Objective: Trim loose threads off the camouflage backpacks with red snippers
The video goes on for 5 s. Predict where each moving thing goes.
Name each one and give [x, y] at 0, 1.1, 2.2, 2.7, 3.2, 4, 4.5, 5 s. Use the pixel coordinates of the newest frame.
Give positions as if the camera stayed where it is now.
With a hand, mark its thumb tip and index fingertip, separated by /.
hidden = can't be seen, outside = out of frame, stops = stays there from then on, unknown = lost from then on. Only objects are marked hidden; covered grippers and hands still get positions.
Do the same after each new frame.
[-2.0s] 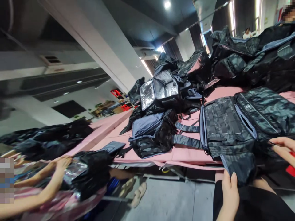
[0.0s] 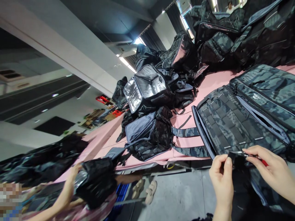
camouflage backpack: [251, 120] [256, 122] [253, 127] [262, 136] [263, 142] [265, 151] [266, 153] [267, 150]
red thread snippers: [254, 158] [262, 161] [274, 188] [279, 165] [285, 138] [256, 127] [247, 129] [241, 118]
left hand: [229, 158]/[232, 160] [243, 168]/[243, 158] [253, 178]/[253, 170] [213, 108]/[212, 100] [217, 120]/[219, 115] [221, 122]/[225, 124] [222, 123]/[226, 124] [224, 129]/[225, 128]
right hand: [250, 158]/[245, 154] [251, 162]/[248, 161] [273, 186]/[259, 177] unknown

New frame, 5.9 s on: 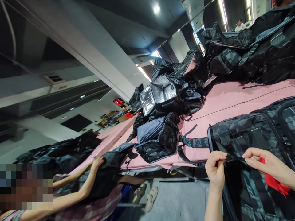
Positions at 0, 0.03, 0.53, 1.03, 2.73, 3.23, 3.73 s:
camouflage backpack: [260, 150] [260, 151] [261, 150] [262, 157] [247, 158] [243, 155] [243, 158]
red thread snippers: [259, 160] [259, 160] [258, 161] [267, 154] hidden hidden [235, 132]
left hand: [222, 158]/[225, 159] [222, 158]/[226, 160] [223, 158]/[226, 159] [231, 136]/[232, 137] [202, 132]/[203, 140] [210, 142]/[210, 137] [217, 143]/[216, 138]
right hand: [244, 160]/[245, 162] [244, 160]/[245, 163] [244, 161]/[245, 163] [254, 149]/[251, 147] unknown

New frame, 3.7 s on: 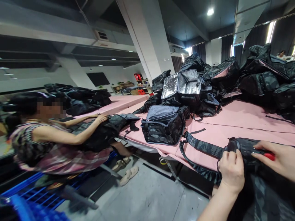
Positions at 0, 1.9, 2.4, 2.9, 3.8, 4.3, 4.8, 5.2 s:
camouflage backpack: [266, 184] hidden [287, 149] outside outside outside outside outside
red thread snippers: [265, 154] hidden hidden outside [282, 149] [285, 152] [289, 155] [291, 155]

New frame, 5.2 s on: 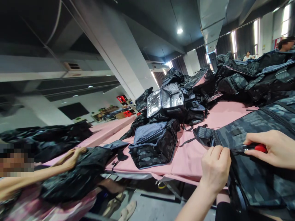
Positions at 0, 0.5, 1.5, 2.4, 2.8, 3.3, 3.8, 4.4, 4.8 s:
camouflage backpack: [265, 165] [266, 161] [271, 157] [293, 146] [290, 146] [285, 142] [293, 137] outside [292, 143]
red thread snippers: [254, 148] [250, 151] [260, 147] [294, 136] outside outside [294, 136] [294, 154] [293, 154]
left hand: [226, 151]/[229, 154] [225, 153]/[230, 154] [227, 147]/[230, 152] [250, 146]/[253, 155] [242, 136]/[251, 132] [255, 137]/[257, 141] [259, 137]/[256, 141] [256, 144]/[257, 150] [255, 146]/[256, 150]
right hand: [246, 151]/[249, 150] [244, 151]/[249, 153] [252, 149]/[253, 147] unknown

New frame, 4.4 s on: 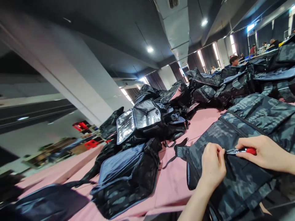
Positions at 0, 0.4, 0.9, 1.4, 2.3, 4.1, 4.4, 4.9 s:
camouflage backpack: [244, 141] [243, 143] [244, 143] [243, 143] [243, 147] [245, 149] stops
red thread snippers: [245, 151] [245, 151] [246, 153] [247, 157] hidden [242, 164] [246, 161] [246, 161]
left hand: [220, 150]/[222, 155] [219, 152]/[221, 156] [218, 154]/[220, 160] [220, 158]/[222, 163] [215, 159]/[218, 165] [211, 159]/[216, 163] [196, 165]/[194, 165] [204, 153]/[206, 154]
right hand: [237, 154]/[238, 152] [237, 155]/[239, 152] [237, 155]/[240, 153] [238, 161]/[242, 160] unknown

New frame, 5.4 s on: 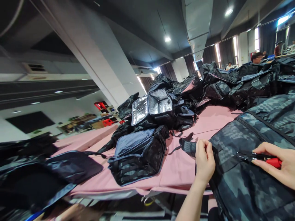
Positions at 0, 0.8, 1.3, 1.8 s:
camouflage backpack: [263, 150] [260, 154] [262, 147] [254, 144]
red thread snippers: [263, 160] [242, 137] outside [283, 177]
left hand: [207, 144]/[209, 149] [205, 146]/[209, 152] [212, 151]/[208, 150] [250, 208]/[253, 197]
right hand: [254, 161]/[254, 156] [234, 136]/[236, 137] [287, 173]/[286, 164] [274, 173]/[267, 171]

